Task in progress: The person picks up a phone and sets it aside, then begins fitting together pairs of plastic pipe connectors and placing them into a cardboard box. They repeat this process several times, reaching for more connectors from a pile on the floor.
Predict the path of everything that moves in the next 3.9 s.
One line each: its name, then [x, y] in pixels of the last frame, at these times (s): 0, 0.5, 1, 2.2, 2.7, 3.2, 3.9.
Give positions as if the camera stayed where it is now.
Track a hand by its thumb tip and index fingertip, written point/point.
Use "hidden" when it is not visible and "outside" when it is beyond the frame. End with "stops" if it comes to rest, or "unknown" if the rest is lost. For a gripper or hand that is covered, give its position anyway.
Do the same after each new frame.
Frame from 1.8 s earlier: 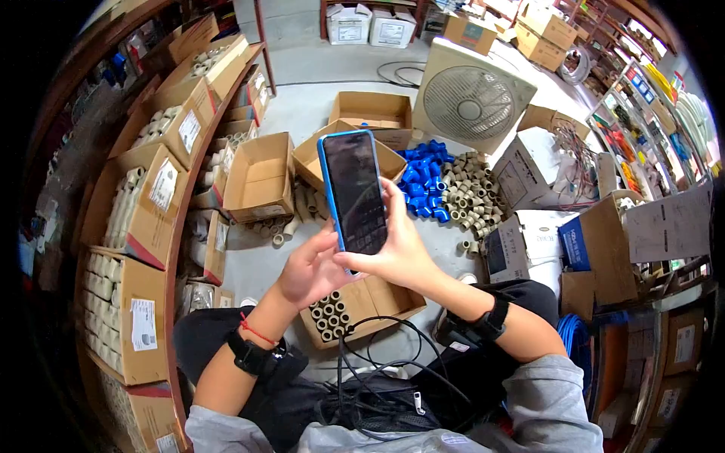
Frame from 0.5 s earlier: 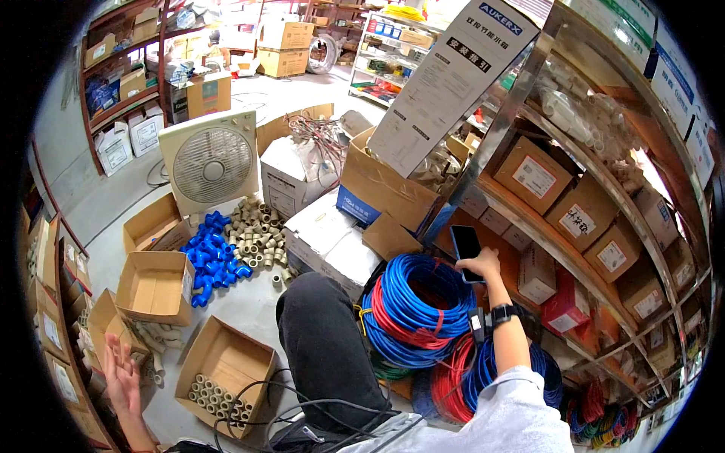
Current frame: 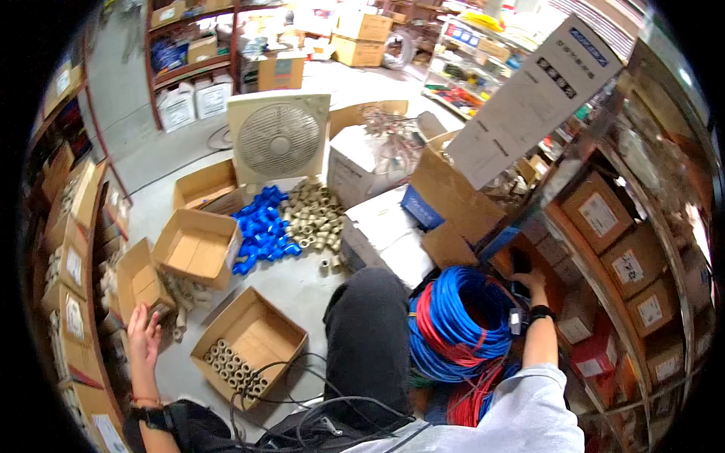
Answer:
beige plastic pipe reducer: [325, 266] [325, 266] hidden [212, 245] [176, 310] [176, 306] [171, 284]
beige plastic pipe reducer: [336, 264] [336, 264] hidden [210, 232] [165, 281] [174, 274] [170, 295]
left hand: [140, 307]/[141, 301] [175, 243]/[183, 237] [244, 239]/[247, 244] [193, 277]/[195, 272] [163, 315]/[182, 305] [165, 313]/[169, 297] [186, 304]/[161, 262]
right hand: [511, 277]/[531, 271] [420, 75]/[400, 68] [305, 253]/[321, 244] [217, 254]/[212, 239] [190, 321]/[171, 297] [190, 283]/[180, 263] [185, 288]/[179, 254]

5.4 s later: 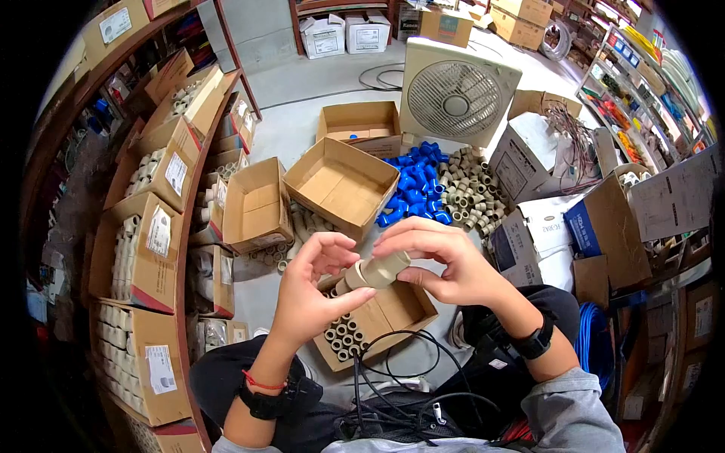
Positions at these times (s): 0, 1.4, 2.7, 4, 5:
beige plastic pipe reducer: [352, 280] [363, 289] [373, 300] [383, 322] [382, 321]
beige plastic pipe reducer: [385, 267] [390, 272] [397, 272] [403, 294] [397, 290]
left hand: [373, 291]/[352, 246] [379, 304]/[365, 245] [369, 292]/[375, 257] [380, 315]/[391, 275] [381, 315]/[389, 273]
right hand: [408, 274]/[382, 252] [400, 283]/[397, 251] [410, 278]/[411, 265] [427, 293]/[412, 282] [413, 285]/[400, 263]

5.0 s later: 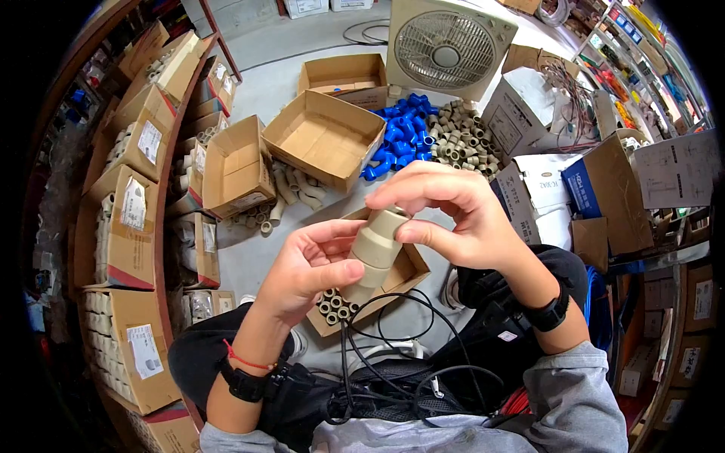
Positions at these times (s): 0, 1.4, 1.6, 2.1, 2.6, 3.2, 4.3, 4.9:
beige plastic pipe reducer: [364, 280] [372, 283] [371, 283] [368, 283] [366, 273] [380, 280] [389, 277] [377, 274]
beige plastic pipe reducer: [379, 239] [374, 238] [376, 238] [373, 240] [365, 230] [370, 250] [369, 239] [364, 234]
left hand: [360, 271]/[371, 221] [369, 277]/[381, 235] [368, 276]/[381, 231] [367, 272]/[378, 232] [363, 269]/[368, 215] [373, 290]/[374, 224] [368, 267]/[365, 219] [349, 245]/[356, 220]
right hand: [399, 233]/[381, 205] [393, 229]/[366, 203] [397, 229]/[373, 206] [391, 232]/[368, 207] [385, 259]/[350, 202] [376, 277]/[350, 233] [396, 286]/[357, 200] [395, 283]/[353, 187]

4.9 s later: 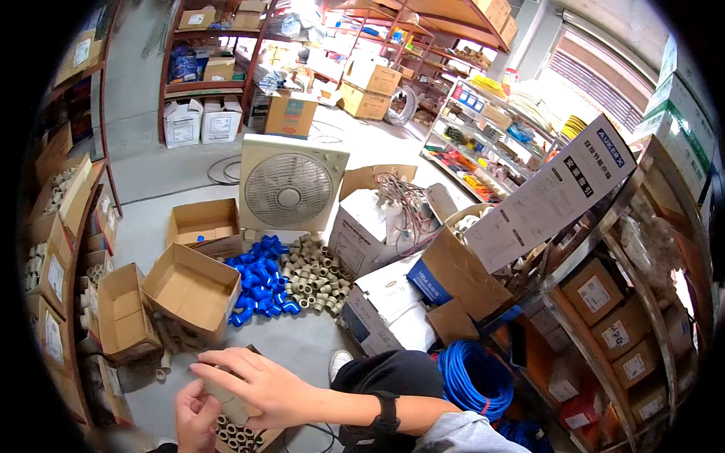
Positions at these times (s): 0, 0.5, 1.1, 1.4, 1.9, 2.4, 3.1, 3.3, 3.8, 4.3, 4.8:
beige plastic pipe reducer: [236, 410] [236, 415] [228, 398] [226, 396] [220, 396] [221, 396] [221, 407] [222, 410] [206, 389] [217, 377] [213, 389]
beige plastic pipe reducer: [220, 386] [222, 382] [216, 370] [216, 374] [208, 376] [208, 374] [204, 376] [206, 378] [189, 366] stops
left hand: [212, 394]/[217, 374] [218, 401]/[216, 368] [227, 419]/[204, 358] [231, 413]/[206, 363] [218, 403]/[203, 366] [220, 407]/[200, 363] [229, 428]/[195, 363] [232, 436]/[196, 364] [210, 405]/[180, 353] [188, 378]/[181, 359] [188, 379]/[180, 366]
right hand: [252, 415]/[200, 362] [247, 419]/[209, 358] [232, 422]/[212, 354] [233, 423]/[212, 359] [229, 417]/[209, 363] [231, 419]/[210, 363] [237, 433]/[206, 359] [240, 438]/[208, 361] [226, 419]/[207, 377] [236, 387]/[225, 367] [235, 401]/[222, 382]

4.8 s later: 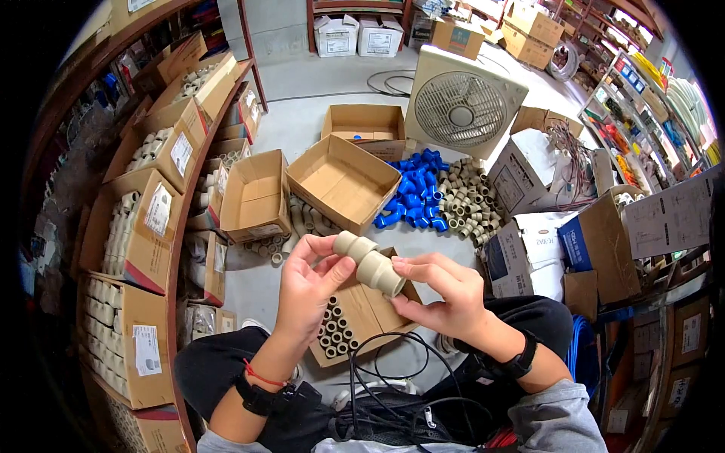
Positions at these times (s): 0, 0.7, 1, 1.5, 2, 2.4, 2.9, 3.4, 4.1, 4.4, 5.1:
beige plastic pipe reducer: [382, 275] [381, 271] [382, 270] [384, 271] [382, 271] [383, 271] [385, 276] [389, 319] [391, 300] [387, 311] [389, 323]
beige plastic pipe reducer: [353, 248] [348, 252] [348, 252] [349, 253] [349, 252] [349, 253] [351, 258] [369, 288] [389, 265] [383, 275] [380, 274]
left hand: [352, 259]/[343, 243] [338, 247]/[344, 224] [339, 247]/[346, 227] [340, 249]/[346, 227] [338, 244]/[346, 228] [341, 249]/[345, 229] [343, 256]/[347, 230] [365, 290]/[372, 258] [397, 329]/[383, 243] [391, 333]/[381, 256] [392, 343]/[375, 244]
right hand: [400, 296]/[401, 268] [407, 287]/[398, 269] [408, 283]/[400, 266] [408, 287]/[406, 265] [407, 283]/[401, 268] [407, 286]/[404, 268] [406, 295]/[406, 274] [400, 316]/[381, 256] [390, 315]/[396, 243] [387, 332]/[391, 238] [401, 343]/[392, 239]

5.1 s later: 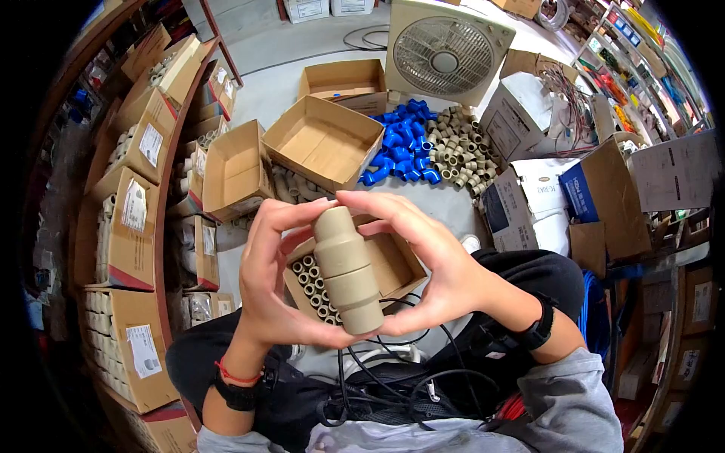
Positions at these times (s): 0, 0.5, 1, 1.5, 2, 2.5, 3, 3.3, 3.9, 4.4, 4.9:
beige plastic pipe reducer: [356, 300] [355, 293] [351, 267] [360, 275] [389, 267] [380, 253] [362, 268] [355, 260] hidden hidden [363, 304]
beige plastic pipe reducer: [339, 240] [345, 232] [348, 216] [355, 217] [381, 228] [381, 217] [359, 236] [352, 236] [380, 269] [364, 274] [356, 292]
left hand: [366, 322]/[327, 204] [368, 323]/[324, 196] [364, 305]/[321, 253] [363, 310]/[326, 263] [354, 277]/[331, 264] [341, 230]/[362, 225] [340, 236]/[360, 239] [342, 238]/[349, 237] [370, 284]/[361, 275] [366, 292]/[357, 294] [339, 263]/[336, 270]
right hand: [375, 323]/[348, 194] [381, 315]/[355, 189] [372, 309]/[360, 189] [372, 315]/[360, 195] [371, 300]/[363, 205] [365, 276]/[373, 200] [353, 290]/[343, 221] [345, 285]/[333, 229] [381, 279]/[378, 270] [359, 280]/[365, 270] [360, 296]/[354, 290]

